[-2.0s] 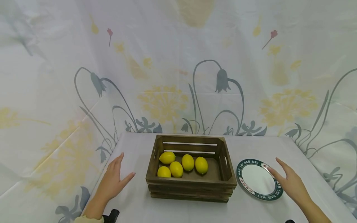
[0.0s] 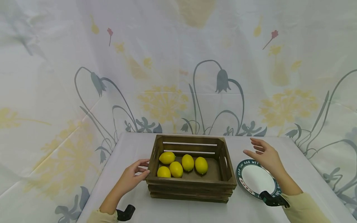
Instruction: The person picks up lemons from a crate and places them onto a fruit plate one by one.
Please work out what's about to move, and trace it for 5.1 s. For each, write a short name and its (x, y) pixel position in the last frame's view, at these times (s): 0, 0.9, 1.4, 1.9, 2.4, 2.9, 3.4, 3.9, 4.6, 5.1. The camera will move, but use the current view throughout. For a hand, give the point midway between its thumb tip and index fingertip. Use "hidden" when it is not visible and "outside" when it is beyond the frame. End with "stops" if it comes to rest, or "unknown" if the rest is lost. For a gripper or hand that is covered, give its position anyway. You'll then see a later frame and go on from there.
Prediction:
right hand: (249, 144) (237, 138) (230, 135) (224, 133) (218, 132) (210, 133) (203, 135) (197, 147) (198, 161) (202, 169)

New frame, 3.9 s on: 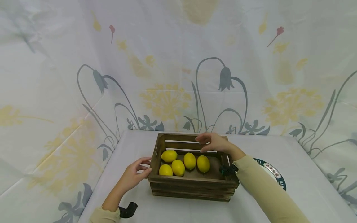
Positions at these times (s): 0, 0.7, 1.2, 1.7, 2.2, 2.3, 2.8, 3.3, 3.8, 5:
yellow lemon: (203, 164) (203, 164) (203, 167) (199, 167) (192, 162) (192, 160) (192, 148) (196, 142) (202, 133) (223, 129)
right hand: (199, 145) (200, 160) (204, 167) (200, 168) (194, 162) (193, 160) (192, 148) (196, 141) (202, 132) (224, 128)

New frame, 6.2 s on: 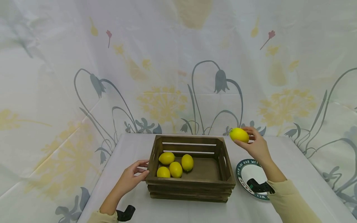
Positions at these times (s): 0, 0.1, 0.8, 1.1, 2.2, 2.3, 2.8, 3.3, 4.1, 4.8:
yellow lemon: (239, 136) (240, 136) (248, 143) (250, 147) (249, 162) (250, 164) (248, 165) stops
right hand: (239, 134) (241, 135) (249, 141) (250, 145) (249, 160) (250, 162) (249, 163) (254, 162) (257, 154) (253, 147)

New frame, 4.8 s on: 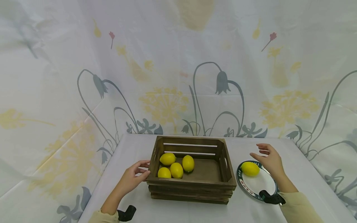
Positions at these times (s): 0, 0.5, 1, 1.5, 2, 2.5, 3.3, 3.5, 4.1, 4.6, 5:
right hand: (254, 148) (248, 142) (241, 136) (234, 133) (227, 130) (217, 129) (203, 134) (200, 136) (197, 142) (193, 152) (191, 157)

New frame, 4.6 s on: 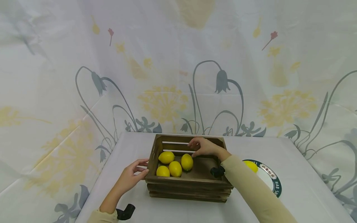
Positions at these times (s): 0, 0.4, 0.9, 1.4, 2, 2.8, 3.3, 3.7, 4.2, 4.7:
yellow lemon: (187, 162) (187, 162) (188, 163) (189, 167) (189, 167) (181, 155) (180, 145) (186, 137) (196, 131) (208, 129)
right hand: (192, 150) (190, 156) (191, 162) (191, 167) (191, 167) (182, 154) (182, 145) (188, 137) (199, 131) (210, 130)

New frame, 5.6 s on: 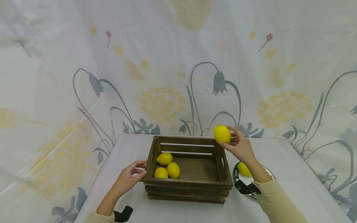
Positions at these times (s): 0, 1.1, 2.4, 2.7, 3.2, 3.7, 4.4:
yellow lemon: (222, 134) (240, 148) (255, 162) (258, 164) (260, 172) stops
right hand: (224, 135) (242, 147) (257, 161) (260, 164) (262, 169) (262, 169) (264, 161)

